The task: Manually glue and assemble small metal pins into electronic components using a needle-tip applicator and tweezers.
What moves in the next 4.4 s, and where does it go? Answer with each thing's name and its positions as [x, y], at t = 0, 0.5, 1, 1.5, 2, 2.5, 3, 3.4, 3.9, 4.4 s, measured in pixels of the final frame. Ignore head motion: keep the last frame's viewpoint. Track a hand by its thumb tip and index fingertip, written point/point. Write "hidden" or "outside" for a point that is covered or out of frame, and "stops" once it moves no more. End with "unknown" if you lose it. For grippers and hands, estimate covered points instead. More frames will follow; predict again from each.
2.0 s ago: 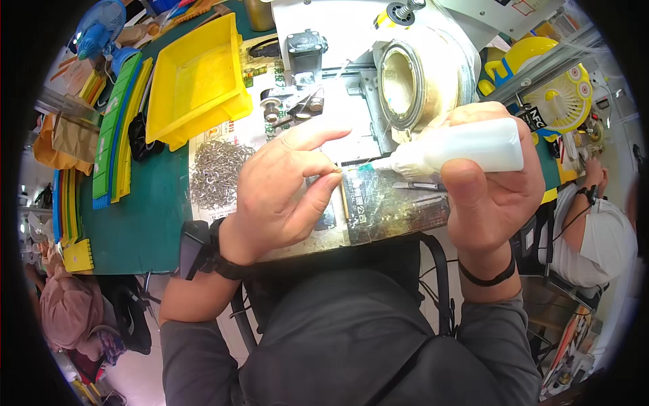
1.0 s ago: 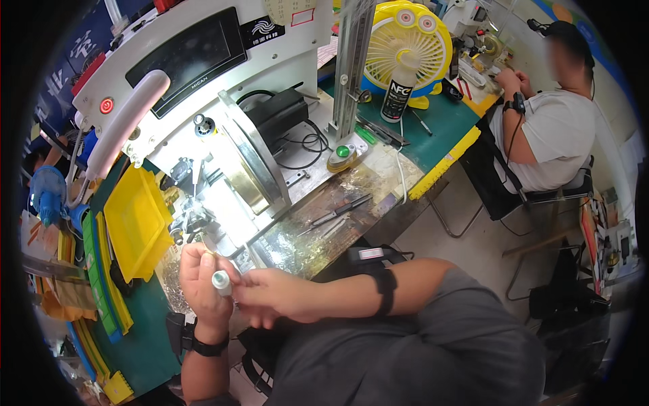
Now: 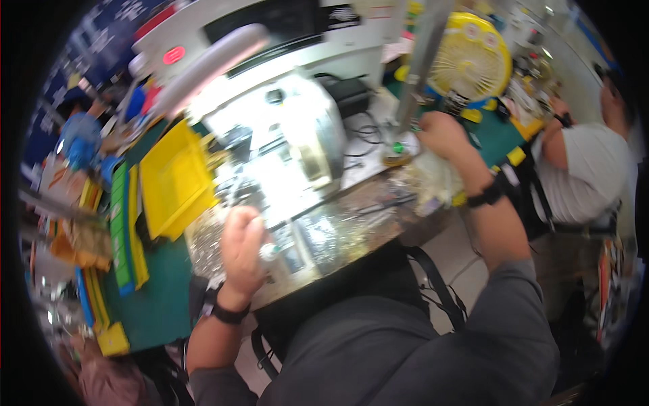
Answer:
white needle-tip glue bottle: [266, 251] [229, 243] [226, 230] [227, 231] [225, 231] [224, 231] [225, 233] [219, 249] [239, 257] [276, 258]
green lighter: [418, 126] [382, 199] [185, 170] [182, 171] [185, 170] [192, 168] [197, 174] [413, 194] [421, 127] [421, 127]
tiny metal hook pin: hidden hidden hidden hidden hidden hidden hidden hidden [230, 220] [245, 222]
left hand: [255, 222]/[262, 224] [226, 208]/[232, 217] [217, 199]/[228, 206] [214, 198]/[225, 209] [215, 200]/[223, 211] [215, 198]/[223, 213] [215, 201]/[226, 211] [205, 215]/[216, 217] [220, 222]/[227, 224] [255, 230]/[256, 231]
right hand: [421, 135]/[424, 129] [414, 202]/[403, 183] [197, 192]/[206, 167] [192, 185]/[197, 158] [194, 184]/[199, 157] [196, 184]/[202, 155] [203, 192]/[209, 160] [407, 210]/[403, 191] [425, 138]/[430, 120] [276, 278]/[276, 248]

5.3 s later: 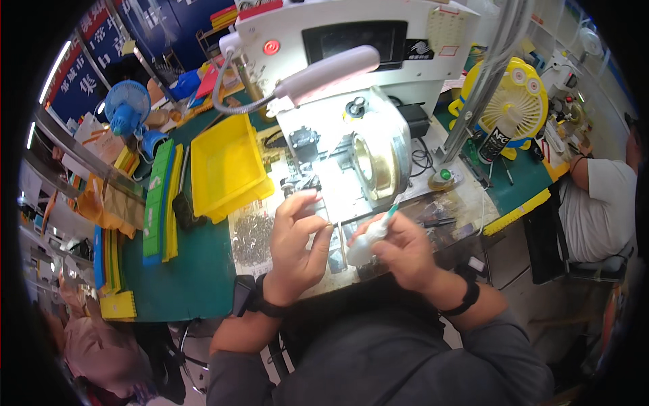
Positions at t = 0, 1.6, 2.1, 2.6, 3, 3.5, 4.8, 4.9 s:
white needle-tip glue bottle: [368, 242] [414, 189] [452, 177] [550, 129] [530, 90] [517, 108] stops
slim dark utility knife: [434, 223] [434, 223] [434, 223] [434, 223] [434, 223] [427, 222] [400, 198] [401, 199]
right hand: [371, 247]/[366, 226] [386, 206]/[397, 177] [419, 194]/[427, 160] [543, 119]/[540, 115] [528, 81]/[532, 85] [446, 224]/[445, 211] [398, 195]/[391, 188] [397, 196]/[389, 190]

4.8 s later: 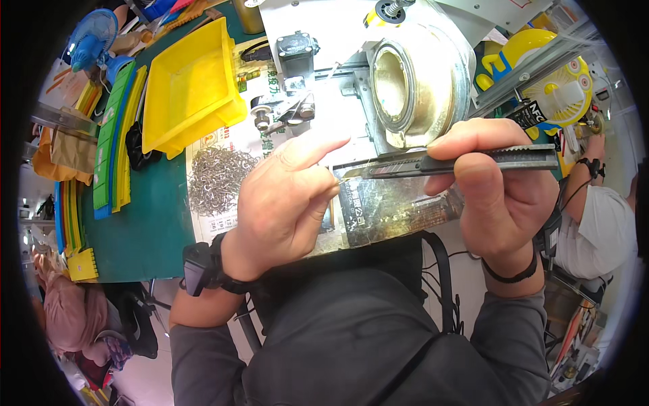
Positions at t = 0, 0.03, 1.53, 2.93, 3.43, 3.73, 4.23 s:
slim dark utility knife: [451, 163] [451, 165] [431, 189] stops
tiny metal hook pin: [339, 182] [339, 182] [338, 176] [354, 188] [349, 183] [350, 193] [318, 200]
left hand: [330, 185]/[333, 178] [330, 186]/[333, 179] [311, 180]/[313, 182] [344, 196]/[339, 180] [343, 187]/[334, 178] [342, 191]/[330, 184] [305, 206]/[302, 210]
right hand: [471, 168]/[441, 145] [469, 169]/[439, 146] [537, 137]/[535, 113] [378, 198]/[389, 195] [373, 195]/[383, 174] [369, 208]/[374, 191] [410, 224]/[406, 195]

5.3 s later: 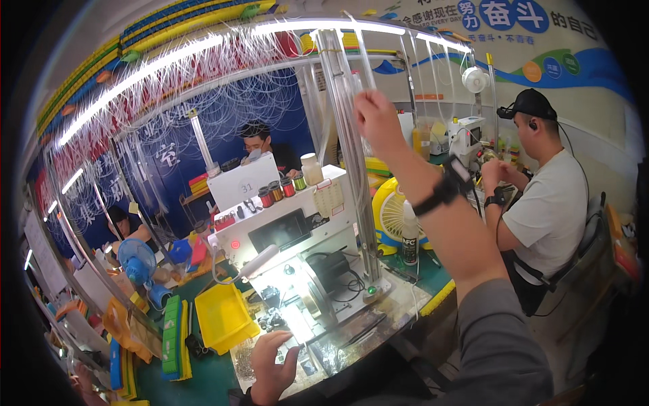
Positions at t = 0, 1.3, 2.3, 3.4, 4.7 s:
thin clear line strand: [359, 93] [361, 323] [331, 322] [326, 363] [317, 286]
left hand: [296, 349]/[288, 338] [344, 366]/[349, 360] [302, 348]/[311, 347] [316, 361]/[326, 357] [304, 295]/[314, 285]
right hand: [352, 103]/[350, 113] [366, 288]/[364, 292] [346, 281]/[347, 283] [319, 405]/[316, 404] [326, 291]/[324, 292]

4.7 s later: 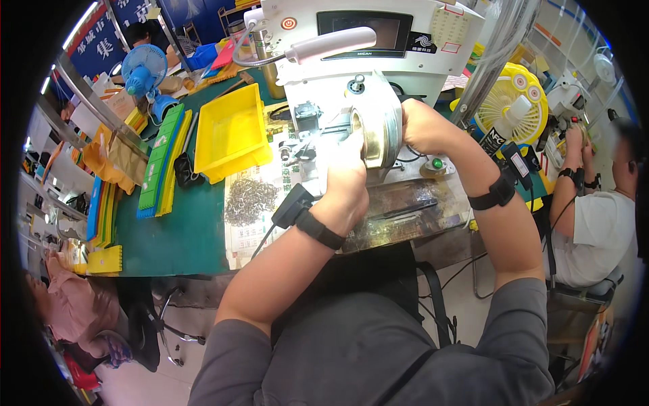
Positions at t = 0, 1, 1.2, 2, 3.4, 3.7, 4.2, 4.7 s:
thin clear line strand: [380, 127] [444, 145] [417, 156] [278, 215] [286, 247] [305, 245] [301, 216] [302, 196]
left hand: [360, 131]/[378, 124] [245, 175]/[251, 171] [203, 173]/[213, 170] [230, 191]/[222, 193] [258, 245]/[256, 243] [288, 248]/[289, 239] [298, 217]/[306, 219] [302, 209]/[295, 193]
right hand: [387, 139]/[383, 138] [436, 152]/[444, 142] [423, 147]/[430, 133] [341, 243]/[336, 235] [320, 270]/[314, 250] [324, 255]/[324, 248] [309, 221]/[309, 211] [305, 200]/[309, 196]

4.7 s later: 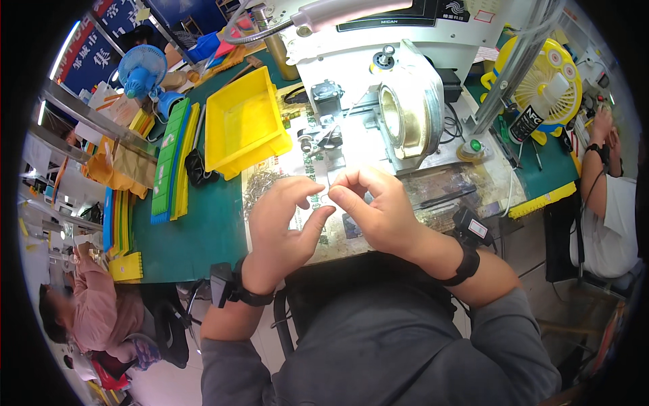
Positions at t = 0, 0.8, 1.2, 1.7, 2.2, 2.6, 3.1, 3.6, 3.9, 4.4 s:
thin clear line strand: [330, 191] [323, 138] [327, 138] [329, 137] [334, 137] [395, 173] [399, 172] [408, 173] [396, 169] [330, 149]
left hand: [330, 206]/[322, 189] [295, 160]/[288, 153] [311, 159]/[307, 156] [317, 158]/[312, 160] [319, 157]/[314, 164] [377, 205]/[379, 155] [308, 184]/[315, 170] [321, 183]/[327, 176] [257, 148]/[263, 137] [316, 164]/[311, 158]
right hand: [334, 196]/[337, 191] [346, 132]/[341, 128] [346, 136]/[343, 126] [344, 135]/[336, 125] [347, 129]/[348, 126] [416, 185]/[399, 186] [442, 178]/[428, 188] [454, 183]/[442, 193] [436, 181]/[424, 192] [343, 152]/[335, 152]

